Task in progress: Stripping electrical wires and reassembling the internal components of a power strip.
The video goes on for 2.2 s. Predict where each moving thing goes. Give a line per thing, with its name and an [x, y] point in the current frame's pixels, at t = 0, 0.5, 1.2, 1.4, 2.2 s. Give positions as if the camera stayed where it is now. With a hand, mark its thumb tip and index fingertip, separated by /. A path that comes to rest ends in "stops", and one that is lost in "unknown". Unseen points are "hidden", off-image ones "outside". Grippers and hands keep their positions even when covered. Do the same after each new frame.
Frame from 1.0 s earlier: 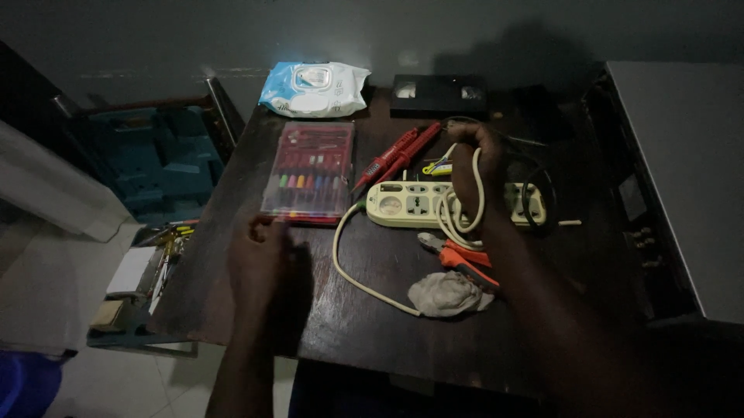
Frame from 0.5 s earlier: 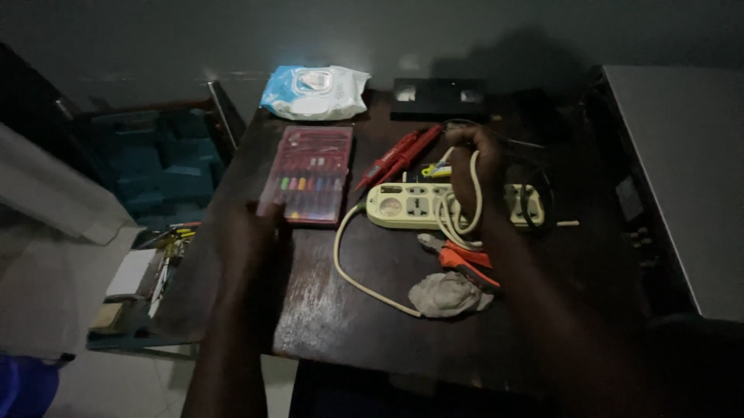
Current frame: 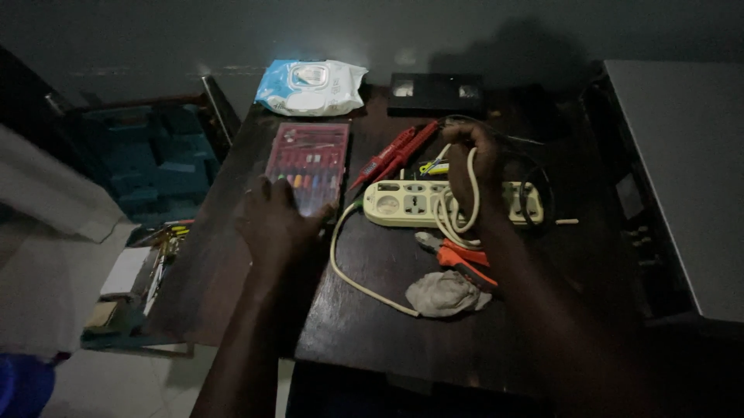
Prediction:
left hand: [334, 206]/[289, 198] [341, 189]/[288, 176] [319, 156]/[290, 168] [315, 136]/[308, 130] [294, 78]/[296, 90]

